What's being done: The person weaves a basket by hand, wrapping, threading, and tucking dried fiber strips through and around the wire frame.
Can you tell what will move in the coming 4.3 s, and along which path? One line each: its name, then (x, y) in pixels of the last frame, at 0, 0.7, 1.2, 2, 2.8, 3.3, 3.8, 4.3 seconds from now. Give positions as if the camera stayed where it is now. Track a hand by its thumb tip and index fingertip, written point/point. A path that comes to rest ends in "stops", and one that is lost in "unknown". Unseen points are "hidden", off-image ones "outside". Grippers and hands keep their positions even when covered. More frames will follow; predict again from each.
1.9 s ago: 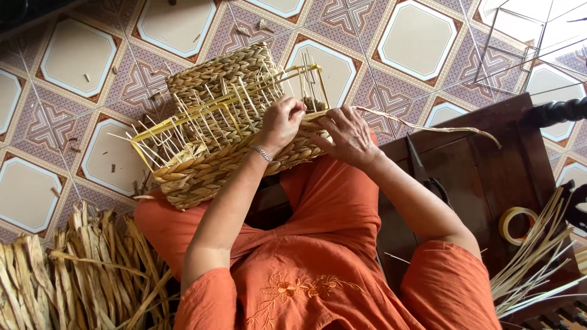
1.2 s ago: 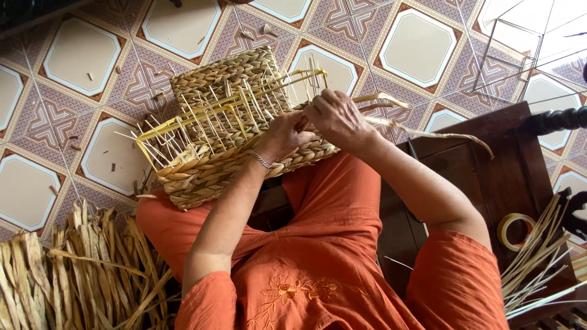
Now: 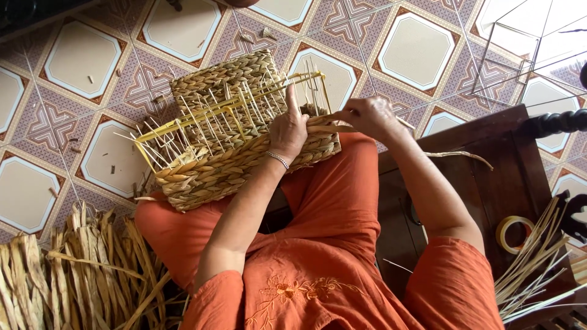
dried fiber weaving strands: (353, 116) (357, 114) (345, 114) (337, 119) (346, 114) (327, 113) (320, 105) (326, 111)
left hand: (305, 114)/(288, 86) (308, 124)/(317, 116) (322, 110)/(317, 116) (311, 108)/(303, 96) (322, 122)/(327, 118) (317, 108)/(309, 94) (315, 115)/(320, 119) (316, 104)/(317, 112)
right hand: (339, 114)/(346, 116) (333, 103)/(332, 105) (338, 101)/(341, 108) (333, 115)/(341, 112) (361, 111)/(363, 112) (333, 97)/(336, 97) (321, 97)/(313, 97) (340, 95)/(335, 101)

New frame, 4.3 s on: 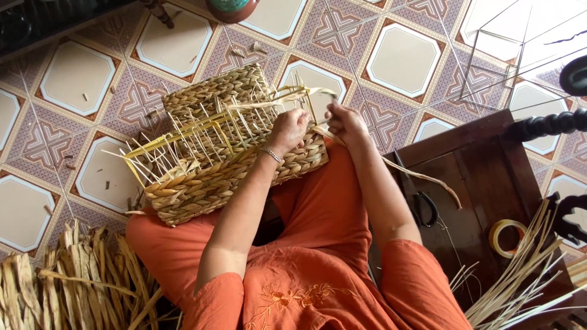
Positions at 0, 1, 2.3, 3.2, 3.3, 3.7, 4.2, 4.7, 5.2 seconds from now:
partly woven basket on yellow wire frame: (227, 158) (221, 148) (227, 165) (213, 175) (218, 173) (216, 177) (216, 174) (226, 165) (202, 186)
dried fiber weaving strands: (319, 119) (306, 123) (158, 275) (126, 280) (108, 282) (130, 278) (127, 277) (204, 241) (129, 304)
left hand: (309, 112)/(310, 121) (277, 101)/(271, 117) (177, 198)/(184, 198) (200, 206)/(182, 184) (204, 203)/(190, 188) (203, 201)/(194, 189) (187, 200)/(181, 207) (142, 235)/(133, 234) (117, 245)/(119, 248)
right hand: (332, 103)/(328, 109) (353, 101)/(352, 100) (276, 218)/(275, 214) (218, 191)/(226, 186) (208, 195)/(214, 192) (220, 188)/(227, 189) (212, 202)/(232, 198) (256, 179)/(283, 178) (229, 194)/(239, 190)

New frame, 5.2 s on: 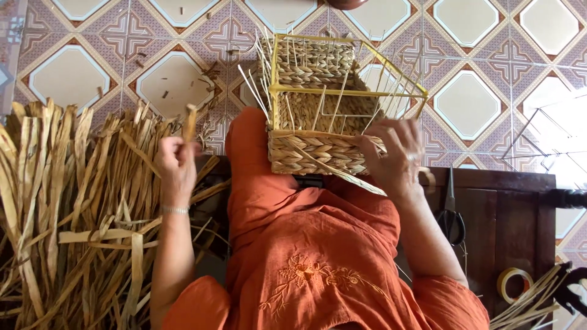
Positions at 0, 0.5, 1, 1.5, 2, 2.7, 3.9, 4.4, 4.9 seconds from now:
dried fiber weaving strands: (353, 158) (371, 158) (371, 158) (354, 168) (365, 150) (363, 143) (360, 151) (359, 148) (372, 142)
long dried fiber strip: (187, 147) (286, 171) (363, 178) (340, 130) (367, 141) (362, 140) hidden hidden hidden
left hand: (190, 140)/(188, 143) (301, 172)/(297, 162) (289, 132)/(287, 128) (295, 133)/(293, 130) (296, 142)/(288, 143) (303, 119)/(308, 119) (307, 132)/(305, 135) (323, 128)/(325, 119) (324, 148)/(336, 134)
right hand: (356, 133)/(369, 134) (324, 158)/(315, 144) (520, 110)/(505, 94) (374, 126)/(379, 124) (307, 133)/(313, 131) (316, 158)/(311, 148) (323, 133)/(343, 139) (343, 160)/(360, 154) (352, 140)/(358, 134)

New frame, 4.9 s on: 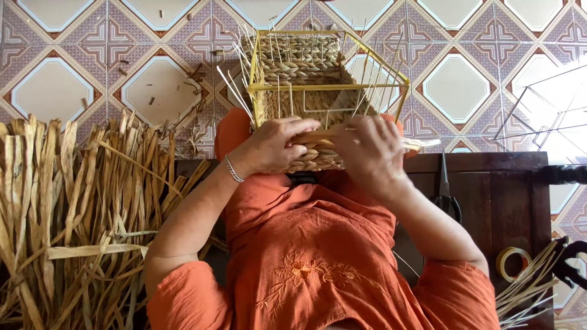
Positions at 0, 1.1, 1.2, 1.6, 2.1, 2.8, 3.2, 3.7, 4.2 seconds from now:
dried fiber weaving strands: (339, 138) (340, 136) (344, 136) (346, 136) (335, 92) (284, 92) (278, 111) (294, 111) (312, 112)
left hand: (305, 144)/(316, 128) (312, 122)/(308, 112) (311, 120)/(310, 108) (317, 142)/(321, 125) (315, 130)/(310, 122) (306, 145)/(310, 140) (301, 137)/(300, 119) (301, 123)/(299, 120) (309, 120)/(307, 113)
right hand: (330, 134)/(336, 128) (336, 134)/(347, 132) (332, 148)/(346, 140) (361, 143)/(366, 138) (326, 133)/(327, 127) (318, 133)/(325, 130) (329, 130)/(328, 112) (332, 122)/(331, 117) (334, 122)/(337, 123)

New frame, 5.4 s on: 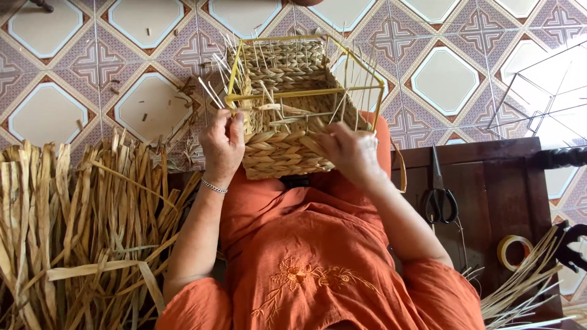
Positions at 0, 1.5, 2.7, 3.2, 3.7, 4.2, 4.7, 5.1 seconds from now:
dried fiber weaving strands: (289, 113) (337, 155) (343, 137) (339, 135) (352, 134) (337, 135) (341, 133) (346, 132)
left hand: (239, 114)/(239, 115) (278, 116)/(277, 112) (318, 124)/(321, 122) (316, 145)/(329, 126) (321, 135)/(320, 126) (314, 127)/(313, 125) (322, 119)/(317, 95) (334, 118)/(327, 113)
right hand: (321, 136)/(326, 136) (407, 136)/(394, 138) (353, 141)/(361, 138) (350, 132)/(350, 126) (355, 123)/(359, 124) (333, 135)/(350, 132) (337, 154)/(351, 138) (350, 143)/(352, 145)

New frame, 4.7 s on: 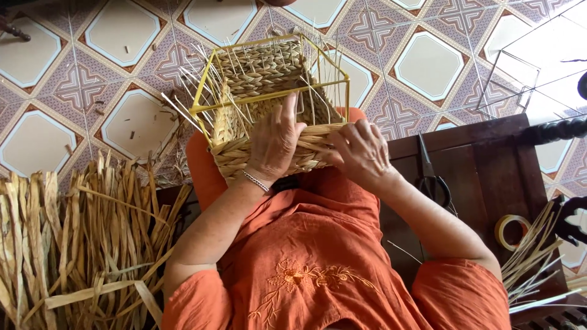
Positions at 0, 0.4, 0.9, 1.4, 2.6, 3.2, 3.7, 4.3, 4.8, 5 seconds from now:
partly woven basket on yellow wire frame: (273, 113) (274, 113) (275, 112) (274, 116) (272, 116) (271, 117) (267, 115) (263, 117) stops
dried fiber weaving strands: (323, 133) (331, 130) (329, 130) (332, 131) (342, 134) (347, 132) (332, 133) (348, 130) (332, 112) (331, 121)
left hand: (304, 121)/(293, 97) (317, 118)/(310, 113) (303, 148)/(318, 119) (314, 138)/(310, 124) (315, 137)/(331, 118) (322, 129)/(321, 121) (318, 123)/(317, 120) (325, 133)/(326, 123) (323, 123)/(320, 115) (325, 129)/(327, 121)
right hand: (322, 154)/(334, 137) (336, 141)/(337, 142) (340, 130)/(334, 131) (329, 133)/(335, 121) (351, 138)/(361, 129) (357, 116)/(357, 118) (334, 131)/(353, 131) (363, 134)/(361, 129) (338, 120)/(333, 115) (335, 117)/(324, 105)

